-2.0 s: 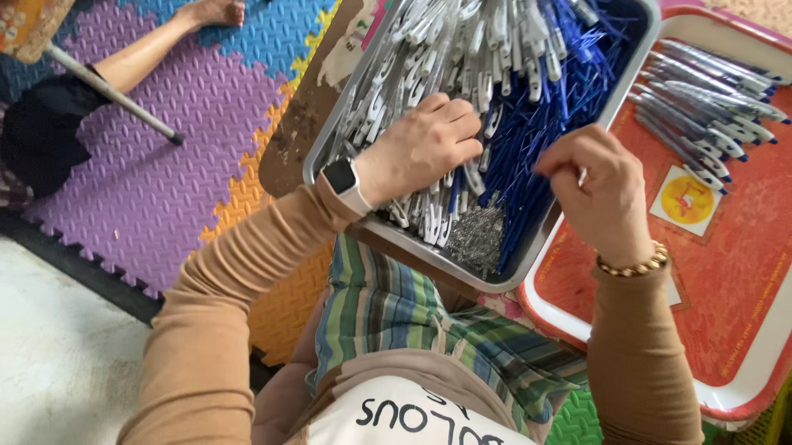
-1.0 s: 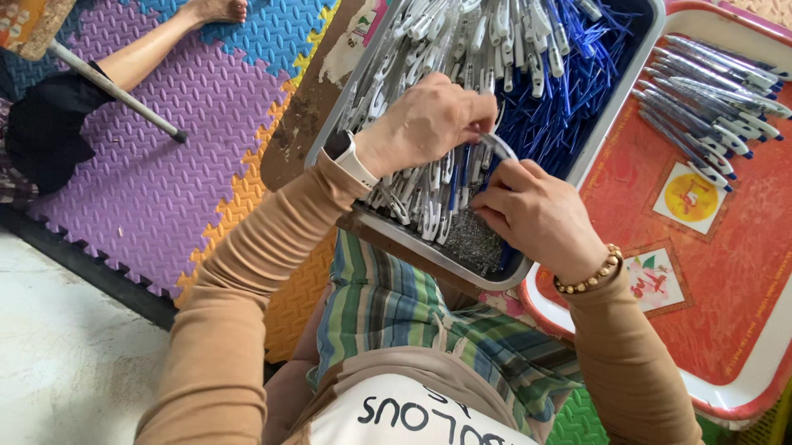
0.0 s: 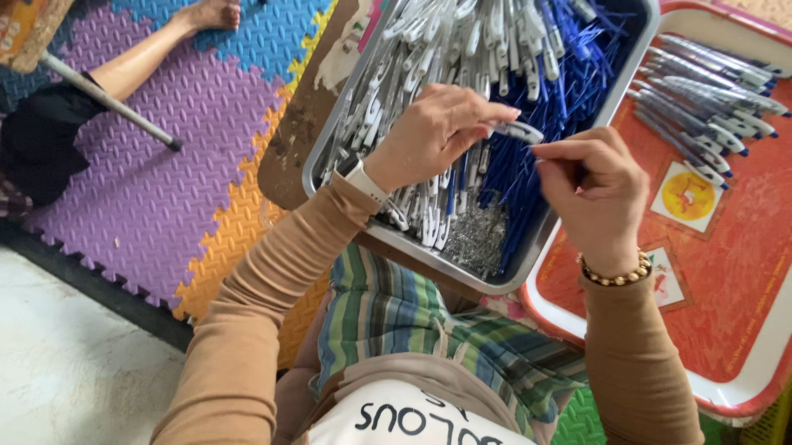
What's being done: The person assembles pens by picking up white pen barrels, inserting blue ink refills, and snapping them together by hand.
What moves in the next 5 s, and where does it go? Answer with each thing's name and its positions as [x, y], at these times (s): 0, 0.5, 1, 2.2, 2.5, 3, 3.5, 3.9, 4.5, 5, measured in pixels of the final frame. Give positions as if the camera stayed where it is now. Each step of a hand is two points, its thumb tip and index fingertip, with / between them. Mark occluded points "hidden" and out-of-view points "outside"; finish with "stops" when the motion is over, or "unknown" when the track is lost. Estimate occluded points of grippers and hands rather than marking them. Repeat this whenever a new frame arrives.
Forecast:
white and clear pen barrel: [499, 126] [504, 134] [515, 138] [498, 100] [498, 112] [501, 119] [502, 123] [506, 128] [500, 127] [505, 155]
thin blue ink refill: hidden hidden hidden [546, 134] [620, 128] [633, 126] [626, 133] [557, 127] [482, 129] hidden
blue pen plunger: hidden hidden hidden hidden [636, 184] [647, 179] [638, 183] [611, 174] [580, 163] [551, 160]
left hand: [490, 132]/[512, 111] [492, 136]/[515, 118] [500, 140]/[523, 125] [486, 121]/[496, 93] [489, 127]/[501, 103] [492, 132]/[505, 112] [493, 134]/[506, 114] [496, 139]/[509, 116] [491, 140]/[508, 116] [506, 168]/[525, 144]
right hand: [544, 157]/[537, 152] [552, 153]/[555, 153] [543, 149]/[567, 144] [519, 142]/[525, 146] [683, 138]/[688, 151] [701, 142]/[702, 146] [688, 141]/[687, 146] [609, 120]/[609, 130] [599, 139]/[635, 85] [513, 162]/[595, 79]

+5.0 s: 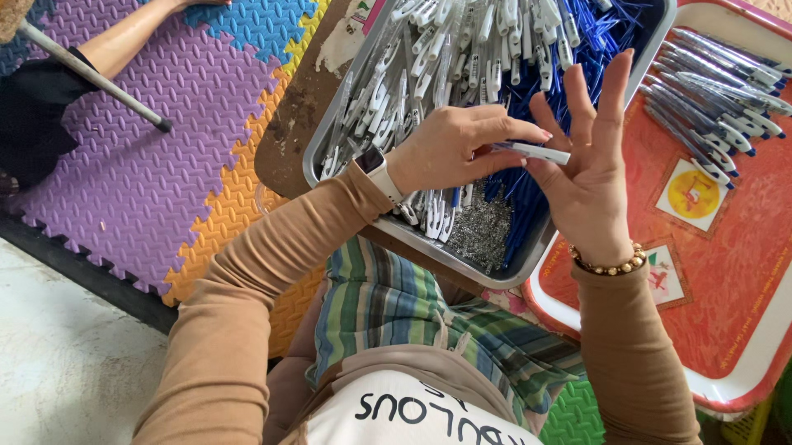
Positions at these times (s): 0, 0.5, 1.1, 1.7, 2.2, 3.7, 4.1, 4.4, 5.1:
white and clear pen barrel: [520, 148] [523, 134] [508, 106] [517, 121] [517, 126] [517, 129] [520, 130] [520, 129] [538, 129]
blue pen plunger: [566, 155] [534, 151] [545, 122] [601, 126] [593, 133] [579, 132] [562, 132] hidden hidden
left hand: [520, 162]/[542, 138] [517, 143]/[525, 135] [509, 123]/[518, 109] [512, 137]/[522, 120] [512, 136]/[524, 127] [511, 136]/[525, 125] [513, 137]/[527, 124] [513, 138]/[528, 123] [508, 142]/[528, 125]
right hand: [528, 155]/[623, 71] [531, 156]/[569, 78] [566, 127]/[563, 126] [640, 131]/[642, 138] [622, 127]/[630, 139] [603, 121]/[607, 142] [571, 131]/[574, 137] [574, 126]/[573, 130] [602, 118]/[605, 128]

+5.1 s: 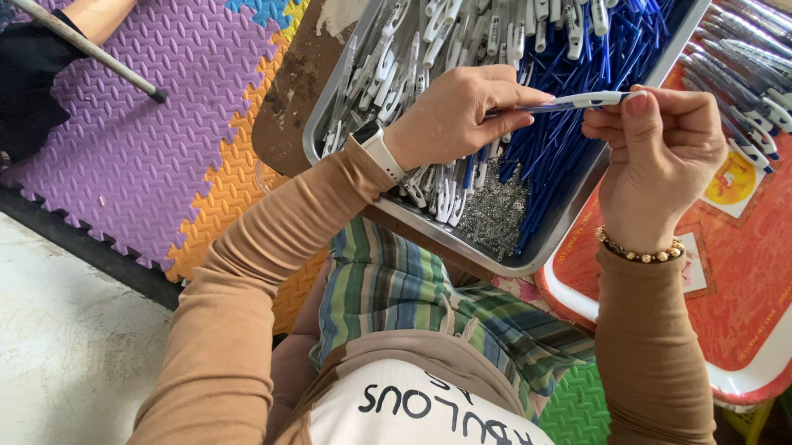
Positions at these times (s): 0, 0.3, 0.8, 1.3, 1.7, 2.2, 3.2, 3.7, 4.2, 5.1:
white and clear pen barrel: [563, 104] [561, 107] [558, 109] [568, 106] [772, 91] [789, 57] hidden hidden hidden hidden
white and clear pen barrel: hidden hidden hidden hidden hidden hidden hidden hidden [510, 117] [541, 108]
small metal spring: hidden hidden hidden hidden hidden hidden hidden hidden [527, 161] [574, 141]
left hand: [529, 119]/[552, 99] [528, 122]/[550, 103] [528, 124]/[551, 105] [533, 123]/[558, 97] [532, 108]/[541, 104] [526, 92]/[537, 87] [476, 107]/[490, 105] [477, 123]/[495, 113] [518, 115]/[502, 117] [523, 79]/[546, 94]
right hand: [641, 93]/[642, 104] [632, 96]/[638, 109] [633, 95]/[639, 109] [633, 96]/[642, 97] outside outside [531, 119]/[554, 116] [513, 167]/[515, 158] [544, 156]/[549, 157] [588, 155]/[584, 156]

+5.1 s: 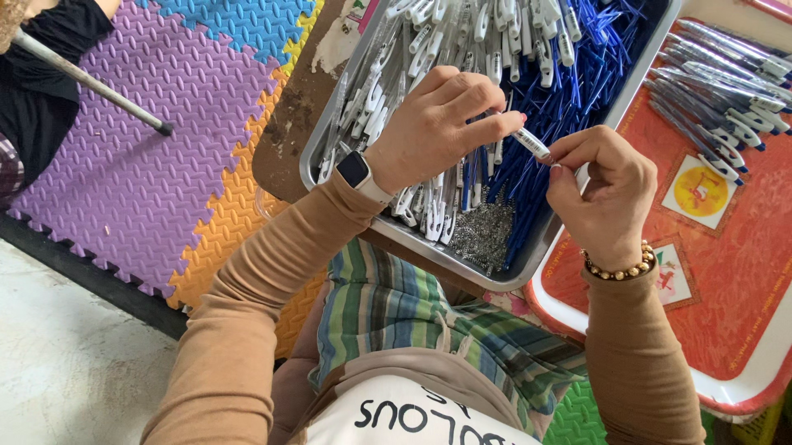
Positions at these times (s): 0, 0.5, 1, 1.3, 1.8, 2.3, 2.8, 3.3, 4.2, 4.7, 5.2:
white and clear pen barrel: [515, 131] [513, 122] [505, 98] [509, 98] [508, 104] [512, 120] [515, 129] [513, 116] [511, 111] [516, 133] [516, 145]
thin blue ink refill: hidden hidden hidden [583, 113] [591, 117] [661, 114] [604, 121] [495, 121] [492, 118] hidden hidden
blue pen plunger: hidden hidden hidden hidden hidden hidden hidden hidden [519, 173] [622, 122] [597, 125]
left hand: [497, 106]/[517, 118] [512, 129]/[521, 109] [503, 122]/[507, 91] [503, 122]/[507, 94] [504, 125]/[508, 98] [509, 135]/[517, 108] [513, 147]/[523, 118] [509, 137]/[517, 104] [504, 133]/[514, 102] [511, 150]/[524, 123] [510, 151]/[530, 134]
right hand: [562, 172]/[558, 173] [563, 128]/[561, 115] [593, 102]/[593, 93] [569, 96]/[565, 92] [580, 96]/[582, 106] [738, 126]/[743, 103] [661, 114]/[690, 108] [577, 119]/[580, 113] [500, 173]/[503, 162] [619, 124]/[663, 112] [591, 126]/[634, 116]

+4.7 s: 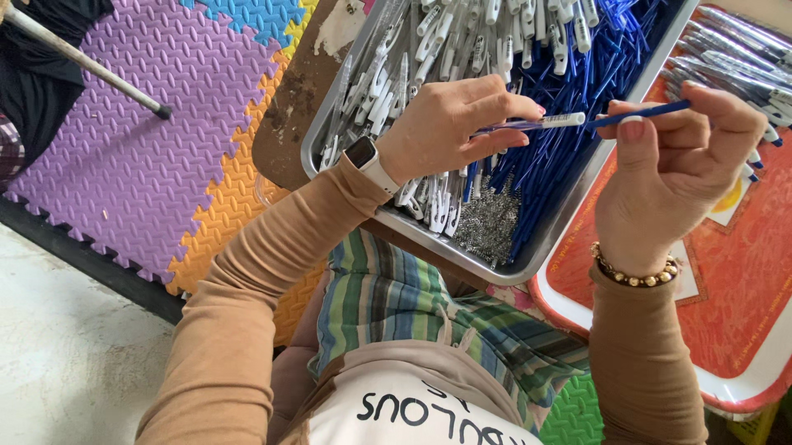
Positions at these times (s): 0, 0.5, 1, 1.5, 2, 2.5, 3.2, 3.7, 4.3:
white and clear pen barrel: [527, 124] [528, 135] [527, 137] [525, 137] [522, 139] [521, 134] [522, 138] stops
blue pen plunger: [640, 114] [613, 116] [612, 109] [601, 112] [606, 110] [601, 112] [587, 118] hidden hidden
left hand: [522, 141]/[536, 113] [520, 142]/[542, 125] [515, 147]/[545, 126] [514, 149]/[543, 128] [518, 157]/[536, 131] [514, 147]/[533, 132] [517, 153]/[536, 137] [517, 157]/[535, 140] [519, 155]/[541, 137]
right hand: [637, 115]/[685, 104] [607, 118]/[653, 108] [610, 109]/[644, 101] [605, 112]/[630, 105] [625, 107]/[634, 106] [620, 109]/[626, 106] [614, 107]/[619, 117] [587, 117]/[589, 123] [588, 121]/[590, 121]

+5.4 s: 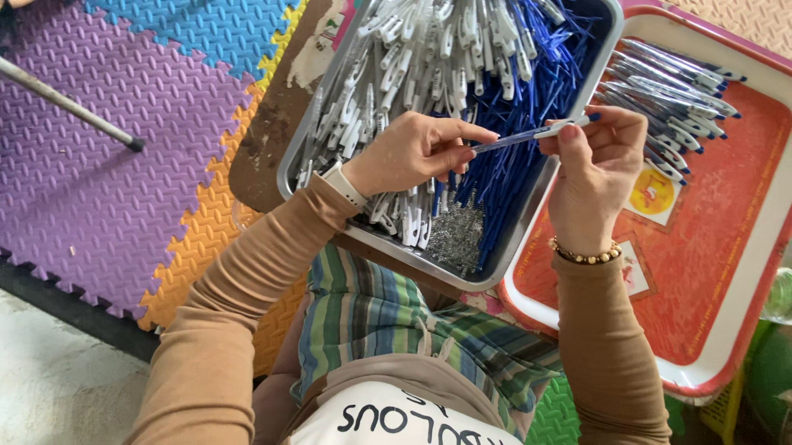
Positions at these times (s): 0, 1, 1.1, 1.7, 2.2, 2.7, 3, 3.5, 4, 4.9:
white and clear pen barrel: [530, 135] [679, 97] [679, 97] [679, 97] [679, 97] hidden hidden hidden hidden hidden
white and clear pen barrel: hidden hidden hidden hidden [430, 130] [432, 98] [443, 97] [452, 112] [464, 119] [464, 113]
blue pen plunger: hidden hidden hidden hidden [505, 140] [490, 158] [500, 146] hidden hidden hidden
left hand: [472, 154]/[496, 137] [468, 128]/[480, 121] [465, 123]/[479, 117] [445, 119]/[432, 111] [456, 123]/[450, 129] [394, 53]/[393, 56] [401, 59]/[396, 62] [423, 71]/[414, 71] [474, 120]/[481, 108] [468, 118]/[487, 96]
right hand: [569, 122]/[594, 117] [543, 112]/[555, 106] [531, 119]/[537, 109] [489, 141]/[497, 133] [524, 147]/[525, 146] [508, 151]/[509, 150] [509, 146]/[514, 145] [477, 167]/[490, 151] [481, 142]/[483, 127] [528, 130]/[533, 135]

